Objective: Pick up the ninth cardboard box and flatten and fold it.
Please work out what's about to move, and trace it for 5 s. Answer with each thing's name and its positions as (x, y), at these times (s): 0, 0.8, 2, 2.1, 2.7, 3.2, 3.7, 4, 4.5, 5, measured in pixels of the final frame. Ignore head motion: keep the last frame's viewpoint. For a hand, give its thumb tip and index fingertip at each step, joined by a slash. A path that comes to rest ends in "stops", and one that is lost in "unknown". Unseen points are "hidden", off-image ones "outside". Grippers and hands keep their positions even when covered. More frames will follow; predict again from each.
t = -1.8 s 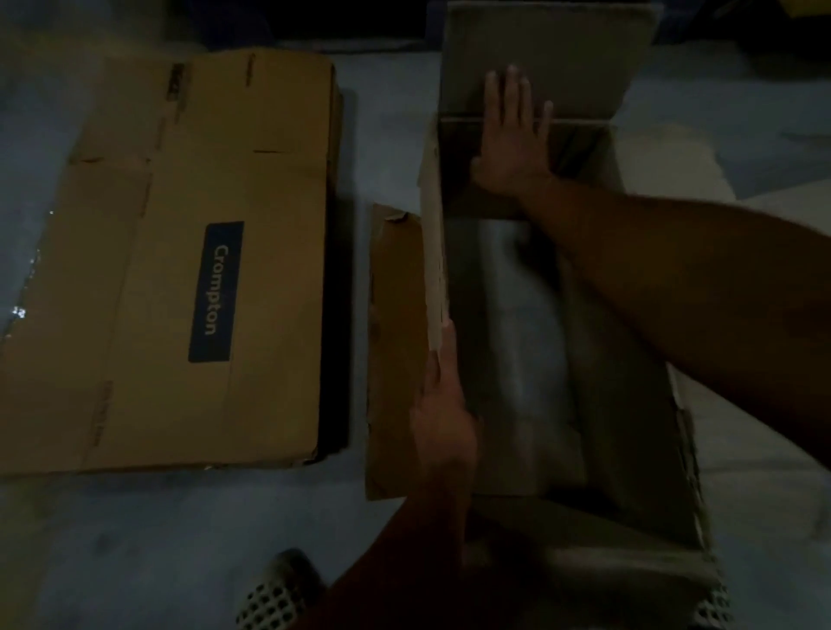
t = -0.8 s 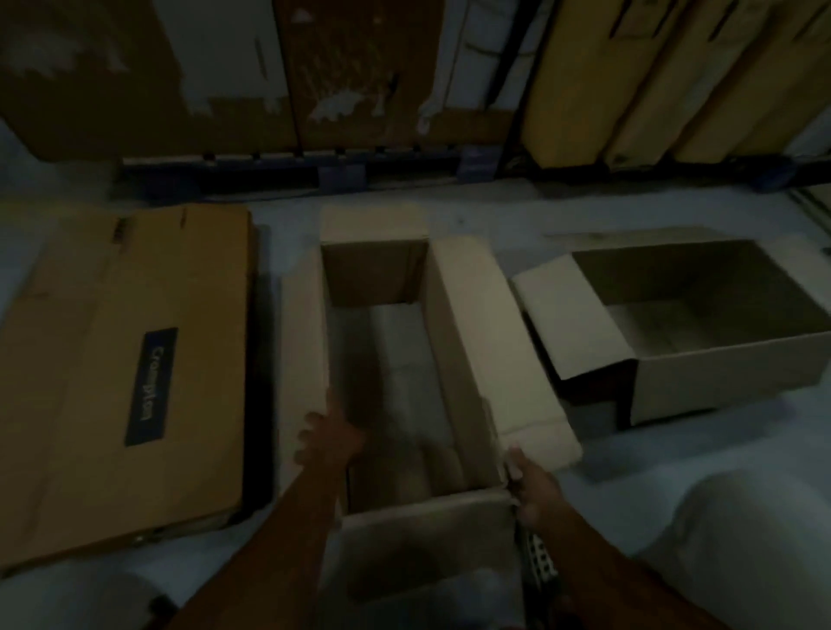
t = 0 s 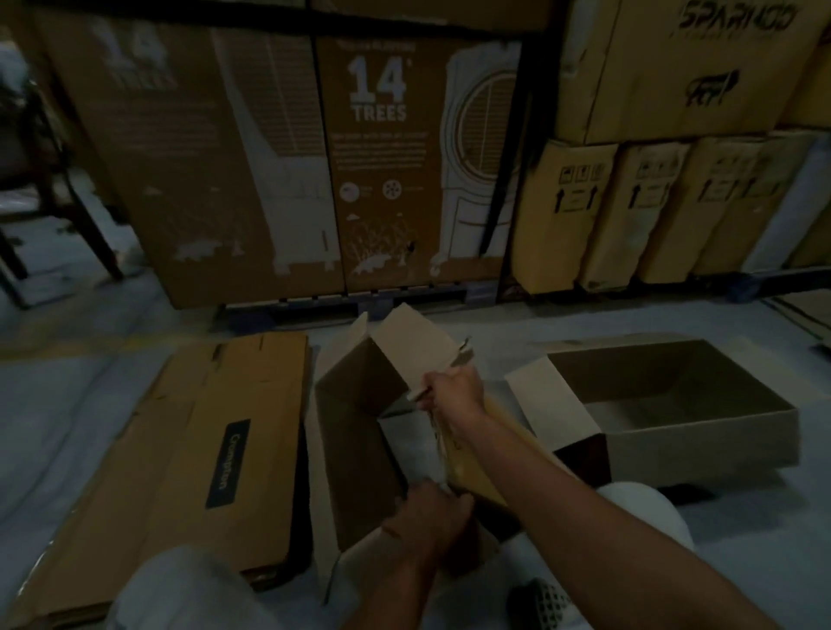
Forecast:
brown boAt cardboard box: (409, 455) (407, 427) (408, 360) (396, 359) (356, 309) (218, 285) (236, 389) (237, 418) (228, 462) (232, 468)
left hand: (471, 497)/(441, 497) (375, 326)/(391, 341) (326, 250)/(326, 246) (314, 259)/(304, 255) (221, 235)/(226, 231) (87, 243)/(82, 239) (106, 430)/(109, 404) (92, 497)/(122, 461) (88, 588)/(117, 539) (164, 578)/(129, 549)
right hand: (430, 383)/(427, 394) (453, 393)/(454, 346) (472, 294)/(480, 269) (482, 294)/(484, 269) (399, 235)/(390, 220) (261, 236)/(245, 224) (258, 395)/(241, 379) (275, 445)/(248, 424) (271, 531)/(243, 498) (264, 558)/(247, 518)

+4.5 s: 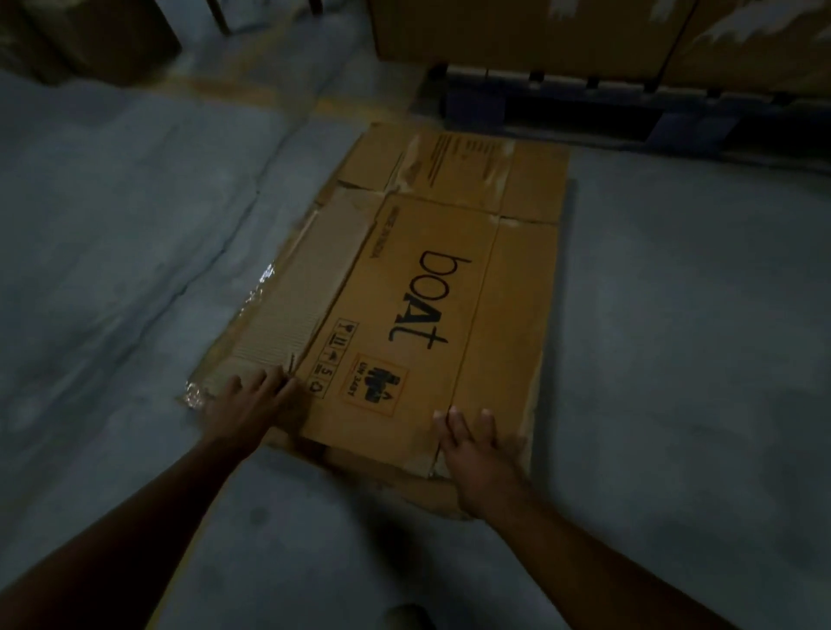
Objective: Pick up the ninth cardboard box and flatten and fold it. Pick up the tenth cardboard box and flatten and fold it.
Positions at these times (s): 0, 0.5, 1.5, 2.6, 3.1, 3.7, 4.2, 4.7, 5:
brown boAt cardboard box: (409, 305) (411, 312) (393, 278) stops
left hand: (248, 436)/(283, 388) (329, 451)/(296, 393) outside outside outside outside outside outside outside
right hand: (475, 481)/(443, 407) (454, 504)/(436, 424) outside outside outside outside unknown

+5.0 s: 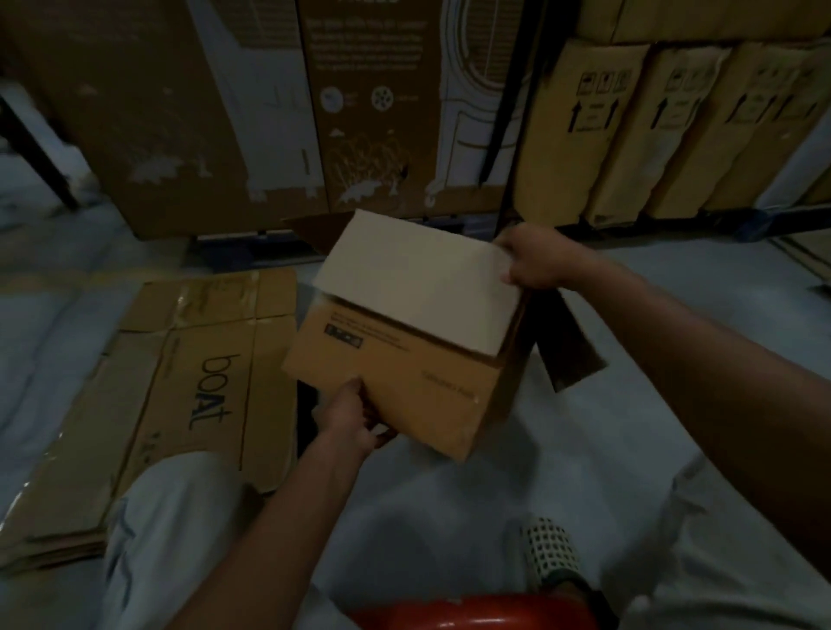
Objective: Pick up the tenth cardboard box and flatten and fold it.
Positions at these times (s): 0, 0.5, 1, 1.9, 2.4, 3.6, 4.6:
brown Crompton ceiling fan cardboard box: (428, 331) (457, 307) (471, 293) (454, 332) (458, 336) (436, 354) (438, 364)
left hand: (364, 378)/(375, 387) (406, 336)/(377, 346) (394, 352)/(363, 307) (406, 341)/(357, 316) (394, 389)/(363, 391) (433, 453)/(382, 385) (369, 462)/(369, 464)
right hand: (503, 273)/(498, 260) (454, 343)/(472, 299) (475, 391)/(477, 327) (517, 313)/(560, 275) (493, 367)/(515, 360) (459, 452)/(497, 401) (527, 444)/(538, 448)

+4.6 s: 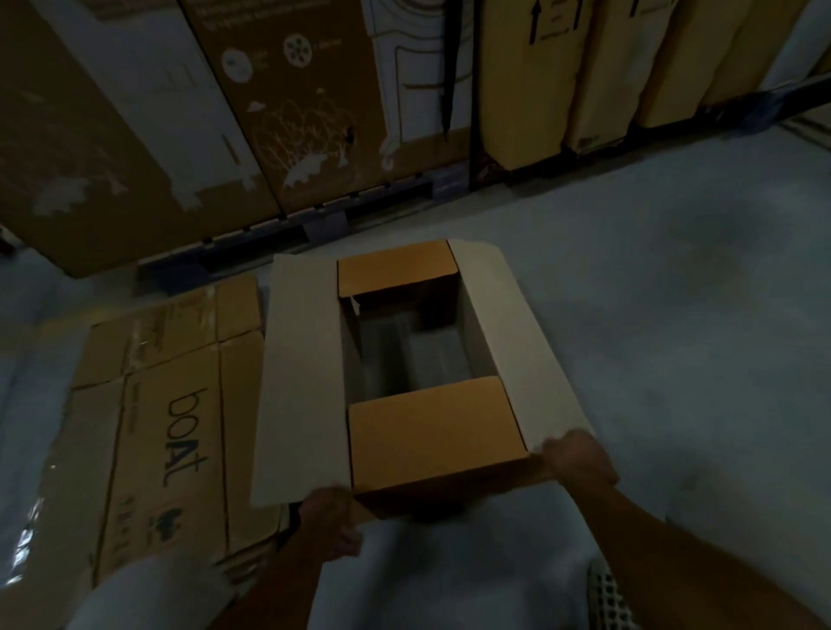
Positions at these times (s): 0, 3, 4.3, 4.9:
left hand: (358, 507)/(357, 510) (364, 437)/(354, 445) unknown
right hand: (539, 445)/(552, 447) (458, 404)/(459, 397) unknown

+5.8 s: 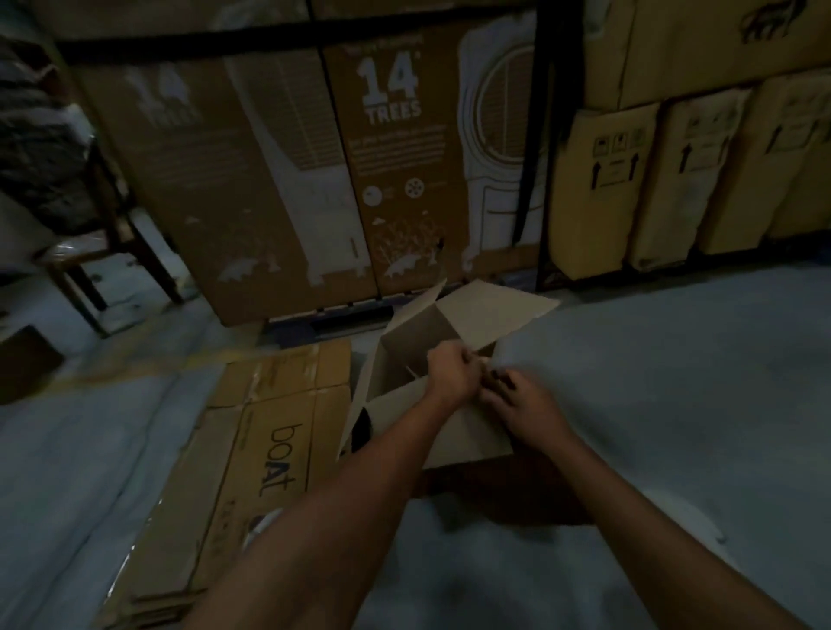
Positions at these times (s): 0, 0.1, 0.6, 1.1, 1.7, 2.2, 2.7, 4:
brown Crompton ceiling fan cardboard box: (454, 403) (452, 396) (479, 333) (469, 296) (357, 246) (167, 299) (215, 403) (266, 471)
left hand: (480, 355)/(472, 367) (477, 333)/(464, 344) (407, 240)/(426, 224) (360, 183)/(352, 160) (210, 166)/(209, 137) (76, 310)/(50, 303) (102, 460)/(131, 432) (194, 593)/(188, 576)
right hand: (480, 395)/(492, 380) (476, 405)/(495, 376) (530, 313)/(532, 303) (509, 190)/(512, 148) (448, 176)/(447, 167) (240, 272)/(233, 268) (283, 434)/(262, 417) (323, 589)/(313, 534)

